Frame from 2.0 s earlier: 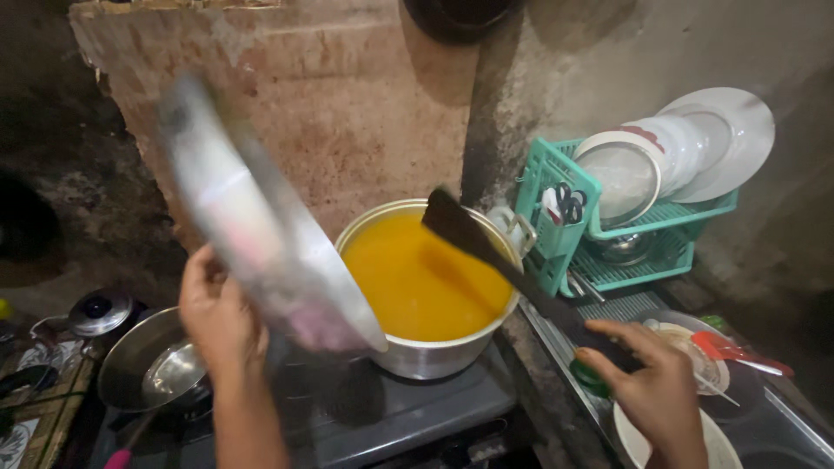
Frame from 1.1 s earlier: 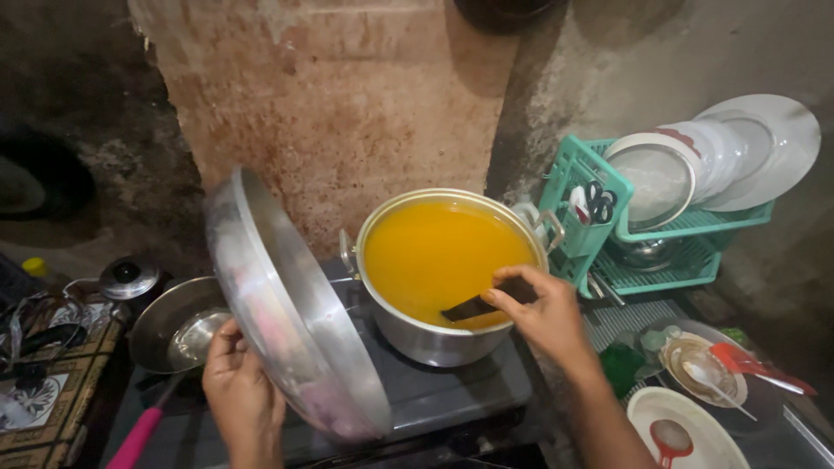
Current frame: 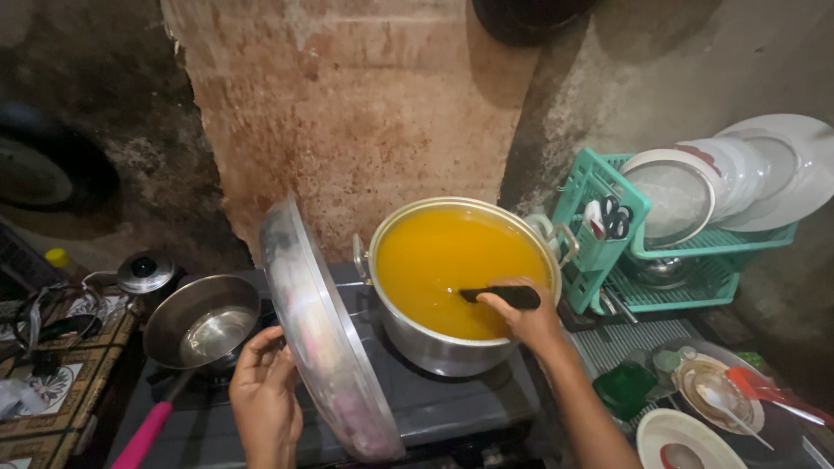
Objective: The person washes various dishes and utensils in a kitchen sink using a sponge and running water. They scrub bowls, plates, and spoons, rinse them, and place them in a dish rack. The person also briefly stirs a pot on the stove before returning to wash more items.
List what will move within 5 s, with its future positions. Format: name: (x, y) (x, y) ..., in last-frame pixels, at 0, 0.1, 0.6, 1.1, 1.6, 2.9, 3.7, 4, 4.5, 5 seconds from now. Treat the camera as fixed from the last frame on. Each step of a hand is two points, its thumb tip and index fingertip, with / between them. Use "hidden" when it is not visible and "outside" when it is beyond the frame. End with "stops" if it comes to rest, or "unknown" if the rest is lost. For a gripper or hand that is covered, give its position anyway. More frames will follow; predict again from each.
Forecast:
large aluminum pot lid with black knob: (326, 332) (325, 334) (331, 333) (337, 334) (341, 337) (345, 338) (351, 341) (350, 340) (348, 341) (361, 338)
long black spatula: (485, 296) (491, 289) (544, 287) (524, 314) (464, 323) (543, 299) (468, 320) (461, 305) (496, 280) (540, 297)
left hand: (290, 346)/(281, 330) (290, 347)/(279, 331) (296, 347)/(287, 330) (303, 347)/(295, 330) (306, 346)/(297, 329) (305, 350)/(297, 333) (310, 352)/(299, 335) (307, 352)/(299, 335) (304, 354)/(294, 337) (316, 351)/(306, 332)
right hand: (483, 297)/(491, 287) (490, 291)/(498, 283) (542, 281)/(548, 278) (531, 304)/(533, 299) (477, 333)/(472, 314) (544, 304)/(547, 288) (478, 325)/(479, 309) (471, 311)/(473, 294) (500, 286)/(504, 272) (541, 301)/(548, 287)

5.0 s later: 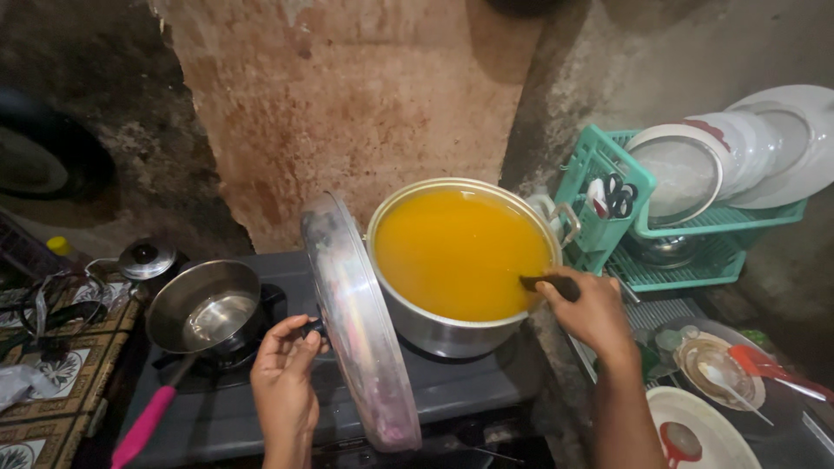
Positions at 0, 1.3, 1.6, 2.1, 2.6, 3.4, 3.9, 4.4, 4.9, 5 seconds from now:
long black spatula: (540, 283) (493, 271) (522, 271) (537, 292) (501, 304) (495, 262) (537, 281) (502, 304) (470, 290) (473, 284)
right hand: (540, 287)/(548, 273) (497, 277)/(502, 264) (524, 279)/(530, 265) (541, 292)/(547, 280) (517, 291)/(512, 287) (498, 268)/(503, 255) (536, 285)/(543, 273) (511, 305)/(512, 292) (479, 295)/(483, 280) (481, 290)/(485, 275)

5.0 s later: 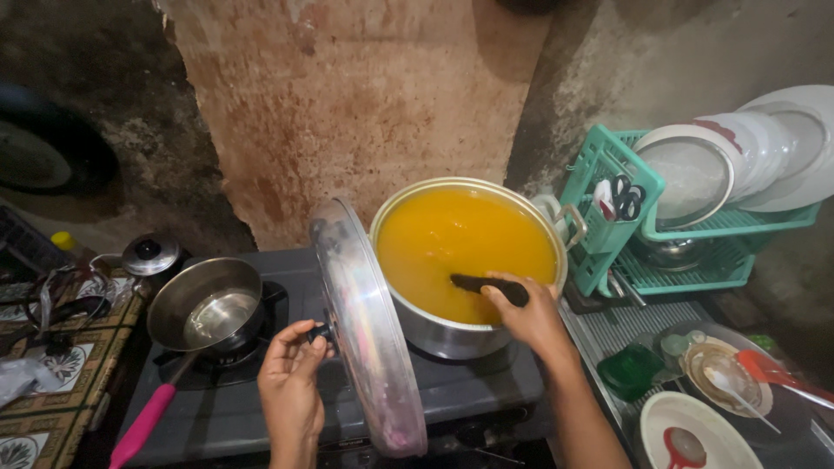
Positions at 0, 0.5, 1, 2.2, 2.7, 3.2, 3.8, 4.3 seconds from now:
long black spatula: (477, 284) (527, 273) (535, 299) (502, 263) (550, 286) (506, 308) (476, 286) (527, 268)
right hand: (485, 290)/(490, 275) (527, 282)/(535, 268) (539, 299)/(544, 287) (504, 268)/(509, 256) (550, 289)/(554, 278) (516, 307)/(514, 295) (486, 290)/(491, 276) (528, 274)/(535, 263)

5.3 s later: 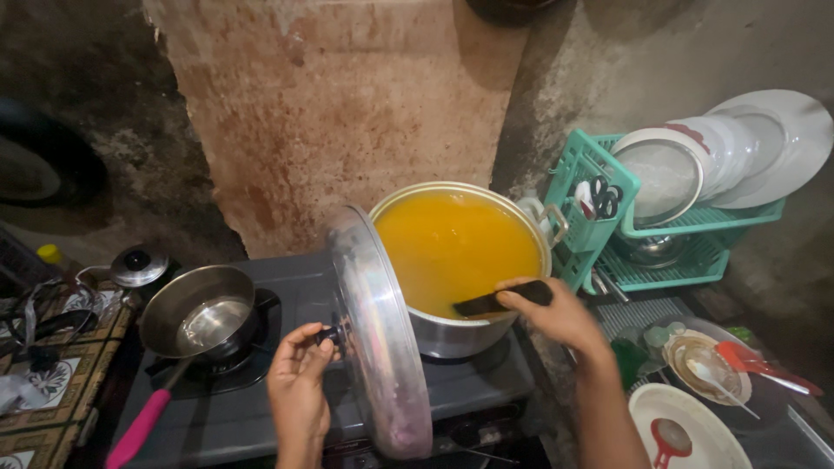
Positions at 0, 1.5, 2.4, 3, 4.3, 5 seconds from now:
long black spatula: (489, 302) (514, 297) (474, 275) (525, 281) (465, 270) (533, 277)
right hand: (503, 297)/(499, 290) (518, 303)/(521, 290) (478, 285)/(482, 271) (525, 290)/(531, 274) (469, 275)/(473, 265) (548, 293)/(555, 275)

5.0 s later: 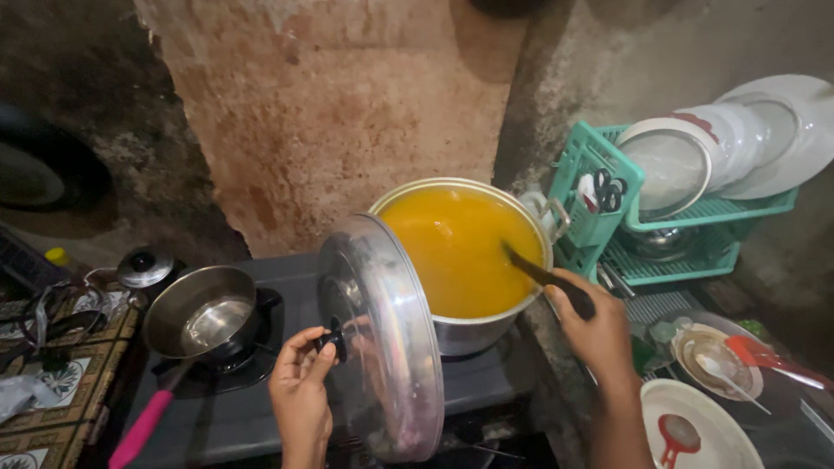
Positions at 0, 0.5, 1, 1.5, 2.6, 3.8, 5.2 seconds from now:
large aluminum pot lid with black knob: (378, 337) (378, 339) (377, 340) (368, 336) (415, 240) (449, 236) (462, 253)
long black spatula: (537, 274) (560, 278) (568, 275) (569, 276) (617, 277) (632, 245) (546, 242)
left hand: (331, 348)/(320, 331) (332, 351)/(321, 333) (331, 351)/(320, 334) (324, 346)/(311, 330) (413, 215)/(427, 198) (452, 216)/(464, 202) (453, 276)/(455, 259)
right hand: (552, 289)/(559, 271) (589, 315)/(597, 294) (596, 319)/(606, 297) (595, 319)/(605, 295) (639, 313)/(641, 298) (686, 338)/(666, 312) (660, 333)/(618, 307)

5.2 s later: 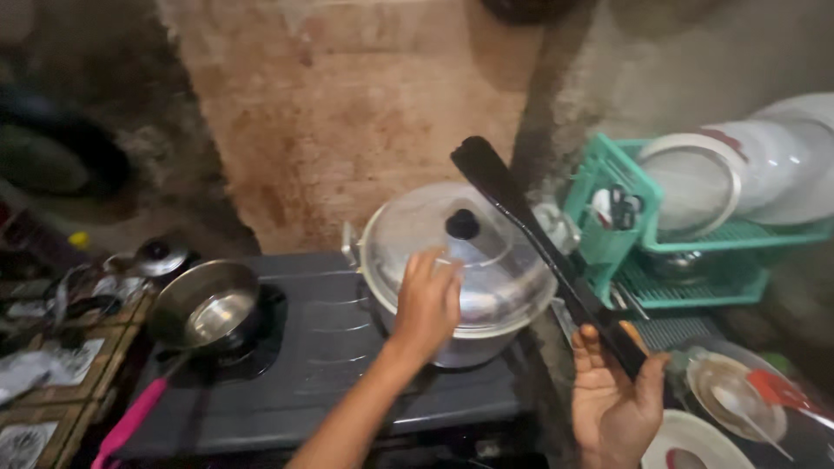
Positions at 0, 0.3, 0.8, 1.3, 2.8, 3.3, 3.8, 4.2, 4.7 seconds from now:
long black spatula: (550, 257) (411, 270) (201, 336) (167, 357) (213, 375) (213, 375) (213, 375) (213, 375) hidden
left hand: (454, 283)/(458, 266) (387, 363)/(389, 351) (302, 442)/(301, 430) (243, 460)/(244, 451) outside outside outside outside outside
right hand: (667, 360)/(624, 329) (566, 331)/(520, 310) (355, 344)/(333, 341) (319, 352)/(302, 351) (383, 459)/(381, 419) unknown

